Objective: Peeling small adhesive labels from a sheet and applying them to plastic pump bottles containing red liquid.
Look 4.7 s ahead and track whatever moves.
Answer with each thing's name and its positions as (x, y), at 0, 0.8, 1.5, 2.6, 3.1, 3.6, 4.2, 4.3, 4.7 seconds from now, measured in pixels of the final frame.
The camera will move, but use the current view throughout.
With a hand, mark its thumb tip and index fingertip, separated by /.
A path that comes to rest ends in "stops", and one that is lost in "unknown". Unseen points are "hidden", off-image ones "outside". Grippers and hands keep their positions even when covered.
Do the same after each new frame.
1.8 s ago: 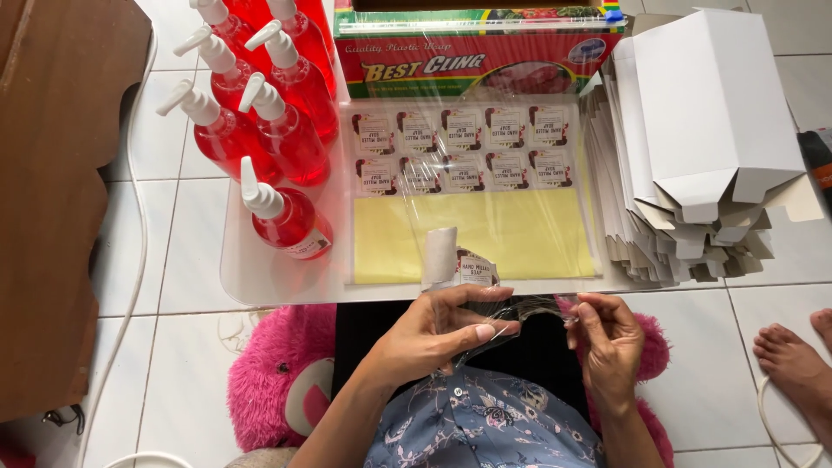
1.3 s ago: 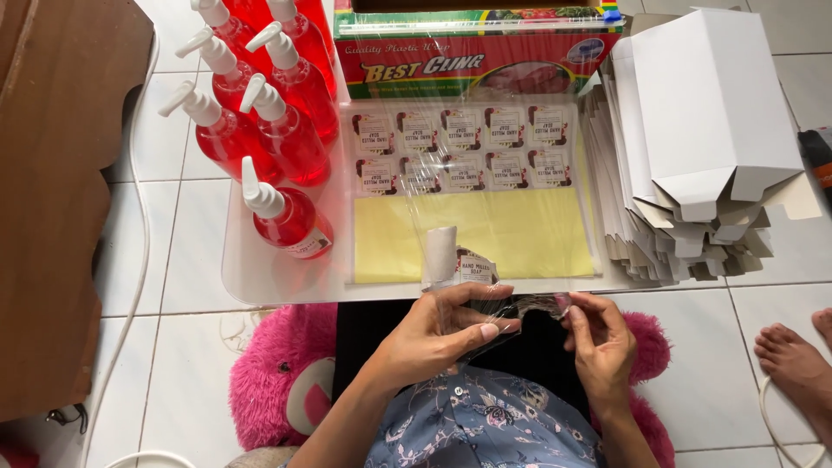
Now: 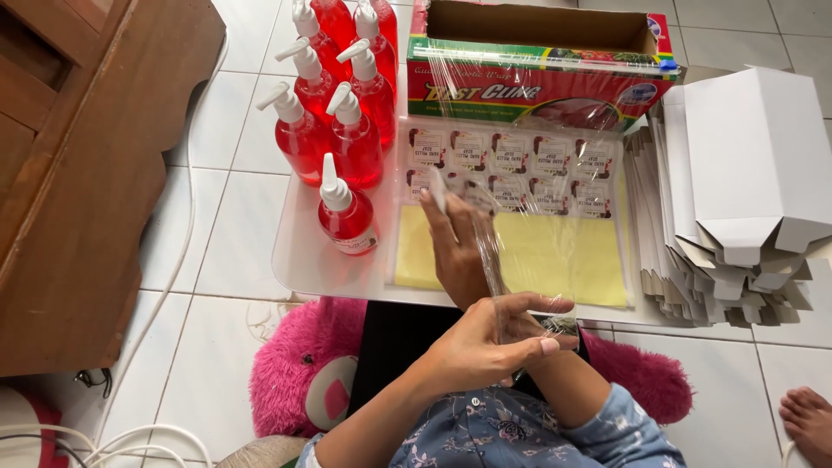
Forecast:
hand milled soap label: (358, 242) (358, 242) (358, 242) (358, 242) (358, 242) (358, 242) (358, 242) (358, 242) (385, 244)
curled scrap of label sheet: (458, 198) (436, 171) stops
left hand: (552, 342)/(567, 310) (522, 347)/(541, 312) (467, 292)/(486, 306) (405, 320)/(382, 313) (498, 283)/(453, 223) (483, 264)/(437, 218) (401, 262)/(321, 258) (391, 250)/(305, 233) (387, 238)/(319, 207)
right hand: (431, 225)/(424, 196) (580, 351)/(579, 283) (638, 325)/(642, 321) (614, 325)/(617, 312) (565, 303)/(604, 244) (575, 298)/(593, 250) (475, 262)/(483, 212) (393, 264)/(402, 197) (351, 246)/(360, 177)

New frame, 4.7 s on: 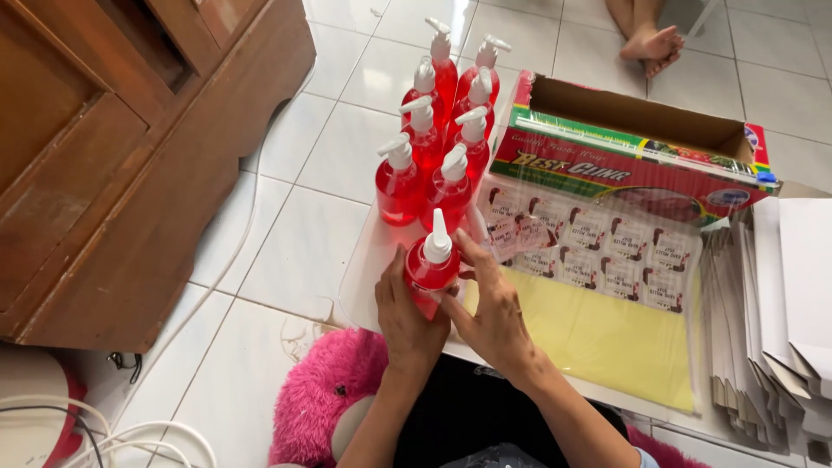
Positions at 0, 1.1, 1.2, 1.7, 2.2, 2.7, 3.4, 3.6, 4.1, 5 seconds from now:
pump bottle of red liquid: (433, 265) (582, 298) (603, 303) (591, 301) (588, 308) (562, 311) (529, 302) (517, 301) (479, 298) (423, 253)
hand milled soap label: (466, 295) (597, 330) (615, 339) (609, 339) (603, 347) (600, 342) (578, 330) (570, 327) (543, 317) (578, 297)
left hand: (458, 286)/(403, 245) (565, 322)/(556, 266) (588, 333)/(575, 268) (576, 325)/(564, 269) (585, 339)/(574, 272) (577, 344)/(527, 272) (558, 335)/(499, 269) (553, 332)/(489, 268) (519, 322)/(467, 271) (467, 258)/(393, 226)
right hand: (432, 292)/(458, 228) (648, 353)/(635, 323) (643, 347)/(648, 332) (635, 333)/(645, 329) (626, 342)/(630, 338) (637, 341)/(634, 338) (587, 333)/(594, 336) (579, 329)/(588, 333) (552, 314)/(558, 319) (583, 290)/(584, 291)

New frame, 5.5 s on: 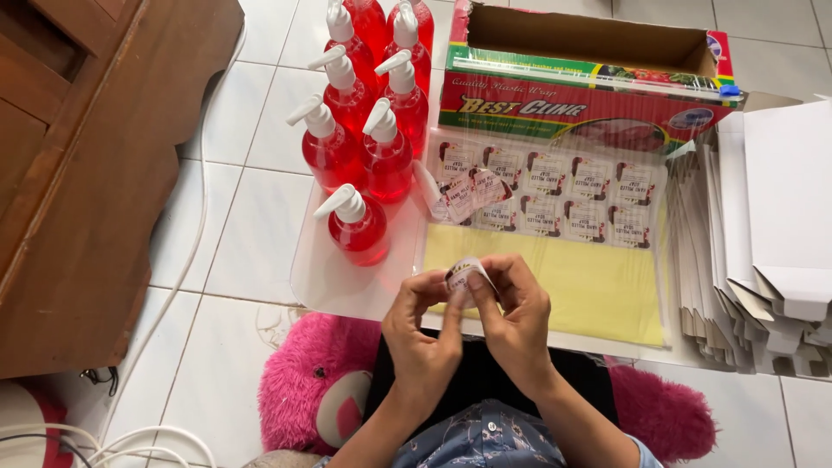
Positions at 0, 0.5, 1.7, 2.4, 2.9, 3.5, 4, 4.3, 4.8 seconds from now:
hand milled soap label: (467, 278) (425, 274) (451, 260) (452, 260) (444, 262) (442, 250) (444, 255) (448, 253) (448, 248)
left hand: (463, 299)/(446, 278) (412, 296)/(415, 273) (455, 274)/(447, 244) (449, 262)/(445, 241) (449, 278)/(436, 248) (452, 271)/(442, 239) (451, 276)/(448, 259) (454, 272)/(458, 243) (454, 261)/(461, 242)
right hand: (467, 284)/(472, 274) (449, 289)/(446, 279) (465, 310)/(456, 303) (469, 313)/(459, 302) (474, 316)/(465, 305) (471, 272)/(454, 246) (477, 285)/(463, 284) (473, 292)/(455, 285) (470, 281)/(459, 278)

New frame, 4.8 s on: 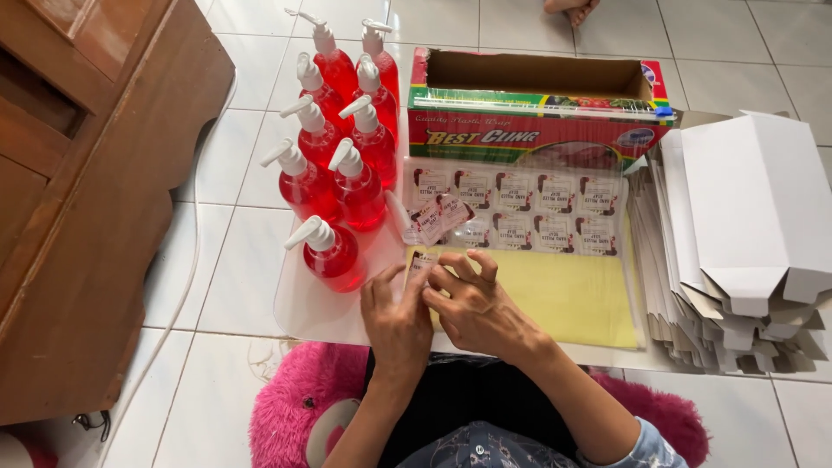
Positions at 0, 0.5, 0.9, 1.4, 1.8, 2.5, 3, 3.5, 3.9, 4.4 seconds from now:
pump bottle of red liquid: (333, 255) (333, 255) (333, 255) (333, 255) (333, 255) (333, 255) (325, 264) (452, 279) (472, 279) (466, 260)
hand milled soap label: (420, 272) (419, 274) (419, 277) (403, 292) (390, 303) (453, 292) (501, 294) (567, 280) (563, 285) (572, 288)
left hand: (426, 284)/(432, 265) (434, 330)/(431, 321) (434, 326)/(431, 311) (393, 313)/(383, 299) (371, 323)/(338, 304) (383, 307)/(337, 284) (367, 266)/(309, 246) (447, 290)/(459, 259) (466, 298)/(479, 257) (448, 266)/(469, 235)
right hand: (443, 300)/(432, 298) (423, 300)/(411, 291) (432, 280)/(417, 266) (407, 282)/(404, 280) (395, 287)/(385, 283) (460, 306)/(458, 271) (506, 314)/(501, 270) (567, 289)/(577, 256) (560, 292)/(571, 266) (572, 289)/(600, 246)

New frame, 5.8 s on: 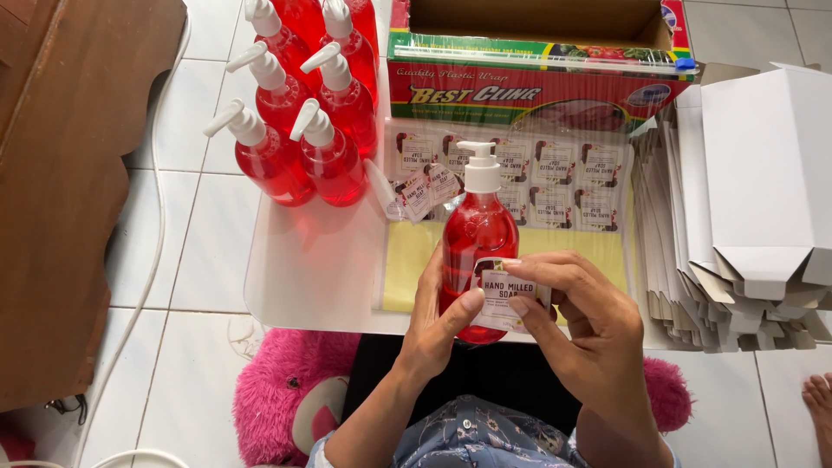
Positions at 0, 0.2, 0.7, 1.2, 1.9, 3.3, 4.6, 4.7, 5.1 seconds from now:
pump bottle of red liquid: (480, 257) (484, 258) (483, 259) (483, 259) (475, 260) (458, 257) (468, 273) (466, 269) (475, 271)
hand milled soap label: (508, 295) (503, 292) (497, 286) (496, 287) (489, 285) (477, 292) (483, 309) (481, 305) (487, 309)
left hand: (477, 300)/(478, 224) (479, 298)/(478, 227) (475, 292)/(474, 224) (472, 284)/(476, 225) (471, 288)/(467, 227) (459, 280)/(438, 223) (453, 294)/(462, 239) (445, 289)/(458, 237) (449, 297)/(449, 238)
right hand: (509, 305)/(512, 271) (505, 304)/(506, 269) (497, 298)/(498, 268) (500, 298)/(496, 268) (492, 296)/(486, 260) (492, 290)/(502, 260) (518, 265)/(501, 243) (518, 261)/(483, 211) (520, 243)/(481, 236)

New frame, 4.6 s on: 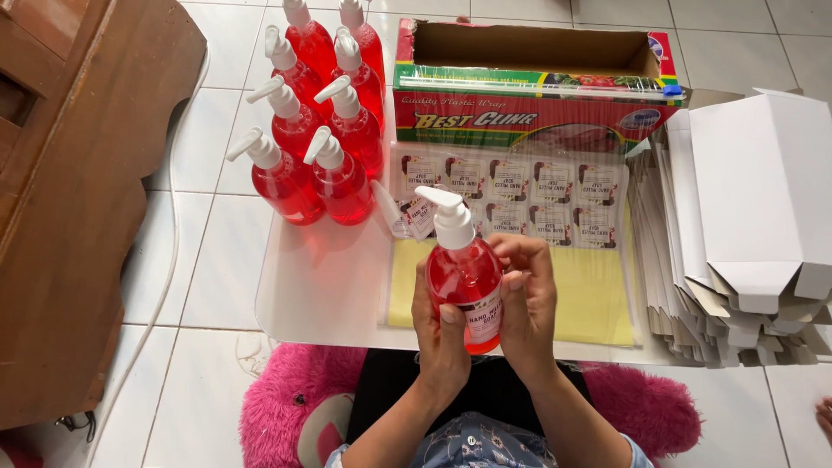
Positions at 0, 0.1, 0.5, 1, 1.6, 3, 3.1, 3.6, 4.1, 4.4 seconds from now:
pump bottle of red liquid: (464, 281) (462, 277) (471, 280) (468, 280) (468, 279) (475, 289) (475, 289) (486, 296) (462, 285) (458, 297)
hand milled soap label: (480, 316) (477, 312) (483, 317) (480, 309) (482, 308) (482, 318) (483, 320) (494, 327) (469, 307) (466, 320)
left hand: (451, 300)/(459, 251) (444, 297)/(455, 248) (447, 305)/(448, 250) (454, 342)/(451, 247) (457, 302)/(453, 245) (439, 292)/(461, 244) (439, 294)/(461, 243) (458, 308)/(470, 254) (451, 315)/(452, 250) (444, 334)/(442, 250)
right hand: (511, 274)/(496, 254) (511, 269)/(479, 225) (513, 254)/(477, 248) (522, 295)/(471, 244) (512, 270)/(478, 240) (515, 273)/(477, 242) (520, 272)/(481, 240) (552, 271)/(486, 250) (500, 285)/(472, 247) (489, 331)/(461, 256)

